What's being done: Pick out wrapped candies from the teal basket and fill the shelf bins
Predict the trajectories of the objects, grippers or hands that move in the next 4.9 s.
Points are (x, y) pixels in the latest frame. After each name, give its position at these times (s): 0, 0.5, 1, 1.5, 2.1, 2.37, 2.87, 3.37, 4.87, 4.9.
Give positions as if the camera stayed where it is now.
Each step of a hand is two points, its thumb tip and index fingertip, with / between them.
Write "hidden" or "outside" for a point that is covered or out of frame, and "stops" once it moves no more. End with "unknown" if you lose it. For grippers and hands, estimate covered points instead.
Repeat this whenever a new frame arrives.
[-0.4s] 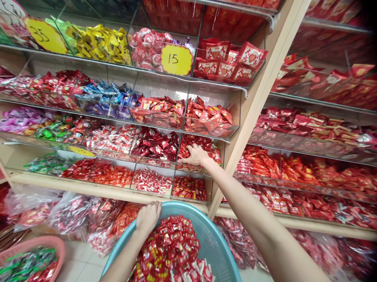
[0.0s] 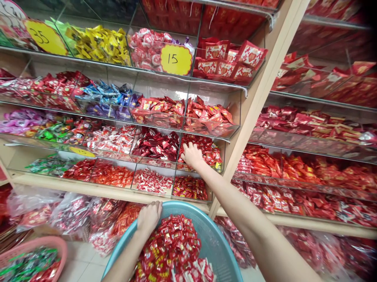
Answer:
left hand: (161, 203)/(159, 206) (161, 203)/(158, 207) (160, 203)/(158, 207) (160, 203)/(158, 207) (160, 204)/(158, 207) (160, 204)/(158, 207) (160, 203)/(158, 207) (159, 204)/(158, 207) (162, 200)/(162, 197) (164, 201)/(164, 199)
right hand: (182, 154)/(183, 146) (184, 153)/(187, 146) (185, 151)/(188, 146) (184, 151)/(188, 146) (184, 150)/(188, 147) (184, 150)/(188, 147) (185, 147)/(189, 146) (195, 140)/(199, 141) (194, 201)/(191, 207) (195, 202)/(191, 207)

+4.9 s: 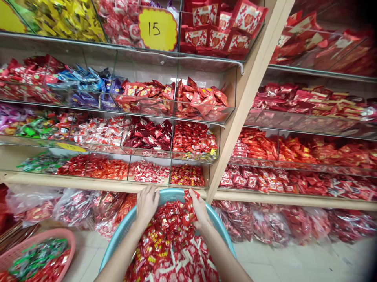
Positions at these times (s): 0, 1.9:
left hand: (160, 190)/(160, 189) (158, 207)/(163, 207)
right hand: (191, 189)/(187, 194) (195, 194)/(194, 202)

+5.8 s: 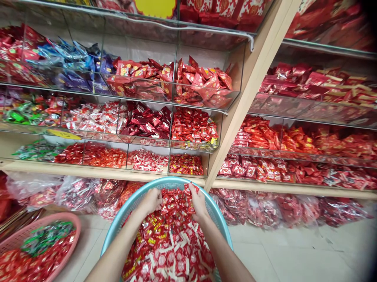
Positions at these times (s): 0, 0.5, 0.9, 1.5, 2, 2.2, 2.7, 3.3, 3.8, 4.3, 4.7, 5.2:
bunch of red wrapped candies: (190, 190) (190, 190) (193, 188) (197, 186) (192, 191) (185, 201) (179, 212) (178, 214) (182, 211) (188, 205) (182, 211) (187, 205)
left hand: (163, 200)/(161, 203) (181, 196)/(175, 206) (191, 207)/(186, 213) (189, 219)/(188, 223) (172, 186)/(170, 192) (150, 176)/(150, 177) (152, 179)/(152, 180) stops

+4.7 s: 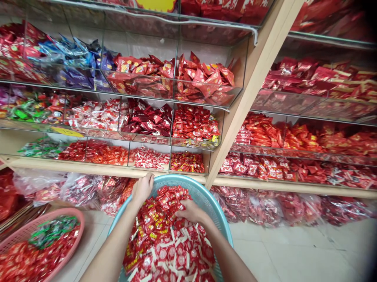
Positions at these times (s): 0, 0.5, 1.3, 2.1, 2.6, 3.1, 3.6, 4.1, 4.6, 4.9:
bunch of red wrapped candies: (183, 208) (188, 202) (189, 203) (191, 193) (188, 198) (187, 197) (197, 142) (189, 120) (189, 119) (187, 118)
right hand: (175, 215)/(179, 214) (181, 202)/(186, 207) (181, 203)/(189, 209) (187, 192)/(188, 193) (182, 200)/(185, 198) (184, 201)/(185, 199) (191, 146)/(192, 142) (185, 136)/(182, 114) (186, 130)/(182, 113) (185, 127)/(180, 114)

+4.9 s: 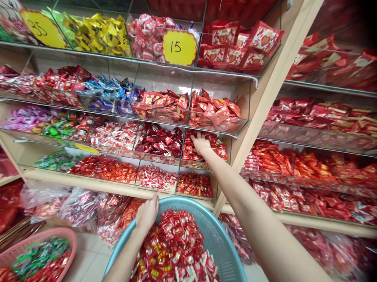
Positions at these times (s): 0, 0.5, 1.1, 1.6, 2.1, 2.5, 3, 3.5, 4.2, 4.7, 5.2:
bunch of red wrapped candies: hidden hidden hidden hidden hidden hidden (186, 205) (189, 210) (189, 209) (194, 206) (191, 207)
left hand: (159, 200)/(158, 200) (158, 200)/(157, 200) (159, 200)/(157, 201) (159, 200)/(158, 201) (158, 200)/(158, 201) (158, 199)/(157, 201) (159, 199)/(158, 198) (178, 209)/(177, 207) (175, 213)/(176, 209) (175, 214)/(176, 213) (177, 214)/(177, 213)
right hand: (194, 149)/(191, 137) (196, 147)/(192, 137) (198, 144)/(193, 136) (199, 138)/(199, 130) (200, 143)/(193, 134) (202, 145)/(195, 135) (189, 205)/(181, 196) (189, 216)/(184, 202) (189, 213)/(184, 202) (194, 206)/(193, 198) (191, 209)/(189, 200)

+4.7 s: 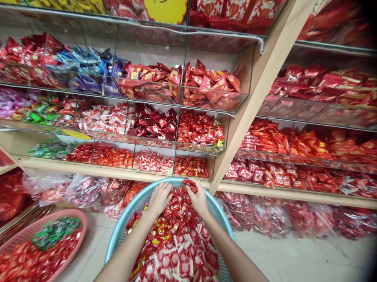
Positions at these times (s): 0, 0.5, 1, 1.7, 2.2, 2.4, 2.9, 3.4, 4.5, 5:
bunch of red wrapped candies: (190, 186) (187, 187) (186, 187) (190, 188) (179, 208) (180, 206) (180, 203) (183, 197) (169, 200) (171, 197)
left hand: (172, 194)/(173, 193) (174, 194)/(173, 193) (179, 197)/(181, 194) (156, 180)/(156, 179) (158, 181)/(156, 186) stops
right hand: (189, 186)/(188, 179) (187, 189)/(184, 181) (187, 188)/(184, 182) (186, 189)/(188, 184) (176, 214)/(173, 210) (175, 212)/(174, 208) (175, 208)/(173, 205) (178, 198)/(177, 195) (170, 200)/(159, 193) (165, 196)/(165, 195)

